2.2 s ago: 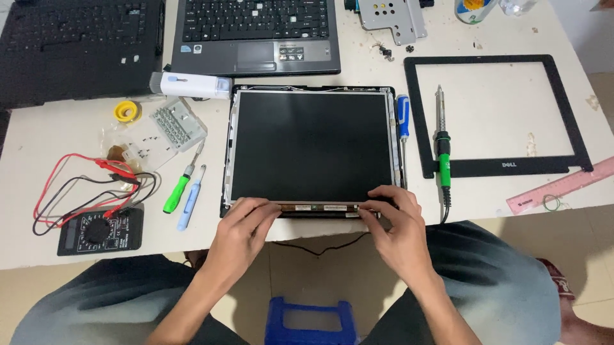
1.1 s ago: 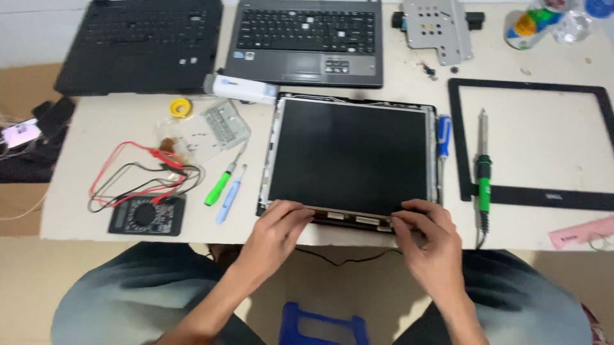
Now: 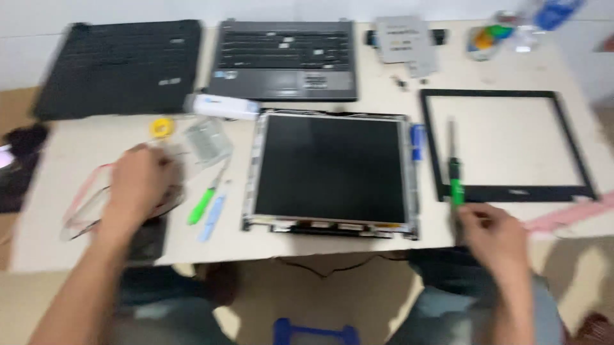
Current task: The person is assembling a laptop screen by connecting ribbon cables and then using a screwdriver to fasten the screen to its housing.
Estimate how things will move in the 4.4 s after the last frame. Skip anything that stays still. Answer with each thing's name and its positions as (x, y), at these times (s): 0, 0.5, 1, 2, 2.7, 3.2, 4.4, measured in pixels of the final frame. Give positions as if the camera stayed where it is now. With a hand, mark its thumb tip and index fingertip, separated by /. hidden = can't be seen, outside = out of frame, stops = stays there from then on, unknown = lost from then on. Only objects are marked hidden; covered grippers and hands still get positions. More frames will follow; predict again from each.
blue-handled screwdriver: (417, 153) (417, 153) (417, 153) (479, 147) (369, 295) (359, 293) (335, 302)
tiny screw: hidden hidden hidden hidden (282, 213) (268, 209) (272, 222)
left hand: (168, 168)/(163, 172) (188, 154)/(201, 160) (218, 173)/(225, 175) (262, 189)/(271, 189) (263, 199)/(274, 195) (258, 210)/(267, 200) (262, 227)/(278, 216)
right hand: (463, 212)/(461, 212) (458, 200)/(460, 205) (467, 198)/(467, 200) (488, 137)/(477, 136) (380, 283)/(348, 286) (370, 285)/(346, 287) (337, 327)/(339, 291)

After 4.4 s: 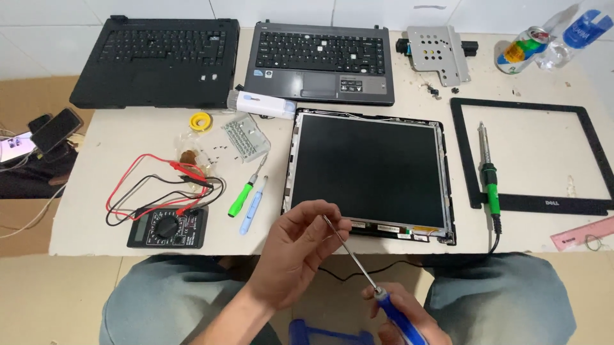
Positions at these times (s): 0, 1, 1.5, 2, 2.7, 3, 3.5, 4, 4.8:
blue-handled screwdriver: (384, 299) (458, 204) (444, 217) (440, 214) (433, 214) (402, 192) (393, 186) (408, 179) (397, 192)
tiny screw: (324, 218) (374, 208) (371, 225) (370, 222) (374, 217) (376, 214) hidden hidden hidden
left hand: (321, 221)/(336, 212) (336, 224)/(345, 218) (342, 226)/(348, 215) (342, 227)/(346, 216) (342, 228)/(347, 218) (342, 227)/(347, 217) (345, 228)/(348, 216) (347, 224)/(351, 216) (344, 228)/(349, 223)
right hand: (382, 324)/(387, 289) (467, 198)/(455, 199) (448, 210)/(447, 211) (442, 205)/(440, 209) (422, 203)/(423, 210) (378, 184)/(394, 199) (370, 197)/(395, 159) (388, 183)/(404, 160) (398, 188)/(387, 169)

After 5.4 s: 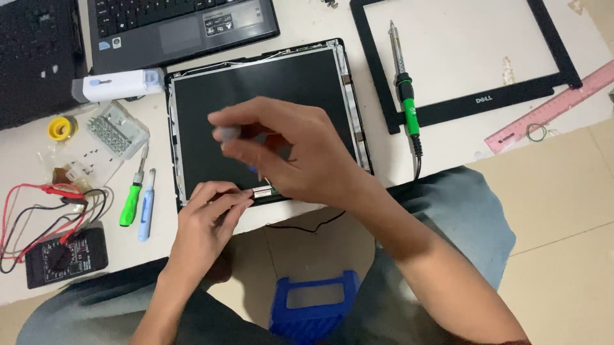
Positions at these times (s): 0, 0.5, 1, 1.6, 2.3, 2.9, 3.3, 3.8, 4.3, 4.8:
blue-handled screwdriver: (245, 156) (245, 164) (231, 174) (227, 187) (229, 192) (230, 175) (236, 165) (247, 168) stops
left hand: (247, 205)/(251, 196) (250, 205)/(252, 195) (248, 203)/(251, 196) (243, 209)/(248, 201) (242, 207)/(247, 201) (248, 206)/(238, 174) (253, 170)/(251, 182) (265, 178)/(265, 169) (261, 177)/(248, 186) (255, 175)/(266, 174)
right hand: (229, 150)/(215, 119) (236, 150)/(201, 139) (231, 164)/(208, 144) (221, 171)/(198, 151) (217, 177)/(202, 158) (214, 173)/(204, 151) (229, 165)/(206, 149) (242, 158)/(224, 144) (252, 155)/(227, 142) (253, 160)/(228, 134)

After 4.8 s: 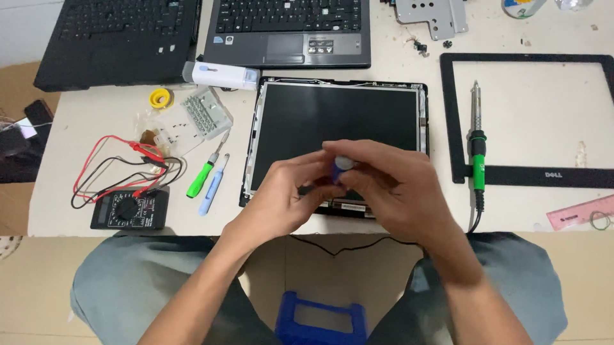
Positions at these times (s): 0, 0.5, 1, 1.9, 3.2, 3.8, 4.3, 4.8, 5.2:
blue-handled screwdriver: (338, 174) (341, 173) (337, 175) (363, 169) (367, 147) (374, 160) (375, 165) (359, 156) (345, 157)
narrow inverter circuit board: (337, 205) (337, 205) (337, 205) (332, 206) (314, 205) stops
left hand: (336, 185)/(344, 187) (344, 189)/(346, 181) (336, 187)/(338, 187) (293, 207)/(291, 200) (159, 139)/(168, 134) (167, 139)/(167, 147) (163, 136)/(169, 130) (247, 154)/(250, 143) (256, 153)/(256, 143)
right hand: (346, 172)/(332, 143) (348, 168)/(334, 151) (340, 177)/(332, 150) (346, 179)/(357, 152) (378, 131)/(384, 123) (385, 143)/(389, 134) (383, 153)/(375, 153) (379, 153)/(372, 150) (358, 163)/(355, 151)

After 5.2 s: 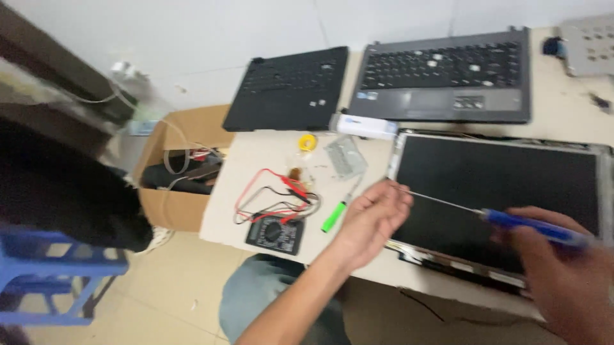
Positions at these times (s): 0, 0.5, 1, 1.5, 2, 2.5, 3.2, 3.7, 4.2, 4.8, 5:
blue-handled screwdriver: (499, 218) (483, 222) (536, 234) (492, 227) (487, 224) (470, 210) (449, 207) (445, 214) (451, 223) (442, 217) (448, 218)
narrow inverter circuit board: (487, 272) (487, 272) (487, 272) (480, 262) (479, 262) (475, 261) (463, 258) (463, 258) (463, 258) (461, 264) (462, 265)
tiny screw: (403, 190) (383, 185) (422, 229) (433, 247) (432, 247) (432, 248) hidden hidden hidden hidden hidden
left hand: (397, 200)/(398, 191) (383, 194)/(389, 182) (383, 216)/(402, 189) (417, 246)/(424, 242) (418, 250)/(425, 241) (419, 252)/(426, 242) (441, 238)/(451, 235) (443, 235)/(443, 209) (446, 236)/(452, 213) (421, 253)/(426, 248) (417, 248)/(427, 245)
right hand: (517, 228)/(511, 214) (493, 244)/(489, 222) (557, 227)/(541, 227) (489, 213)/(498, 225) (475, 212)/(484, 222) (451, 206)/(466, 216) (430, 215)/(439, 194) (430, 217)/(429, 193) (442, 219)/(441, 202) (452, 220)/(432, 182) (430, 222)/(438, 200)

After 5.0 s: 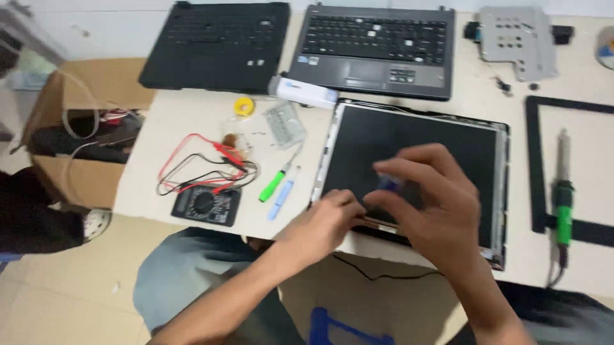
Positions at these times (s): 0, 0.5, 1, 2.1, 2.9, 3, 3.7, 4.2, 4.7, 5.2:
blue-handled screwdriver: (386, 187) (388, 180) (404, 167) (461, 157) (471, 165) (471, 165) (472, 170) (473, 171) (480, 171) (498, 178)
left hand: (355, 217)/(364, 214) (327, 219)/(350, 224) (333, 187)/(340, 190) (235, 141)/(240, 139) (245, 149)/(255, 147) (240, 152)/(254, 157) (230, 156)/(249, 152) (240, 164)/(255, 154) (237, 153)/(245, 157) (250, 151)/(256, 145)
right hand: (370, 191)/(378, 168) (372, 187)/(387, 156) (436, 152)/(447, 127) (507, 142)/(518, 126) (520, 149)/(527, 132) (522, 150)/(528, 132) (517, 155)/(530, 138) (519, 157)/(531, 138) (524, 155)/(539, 138) (546, 159)/(556, 142)

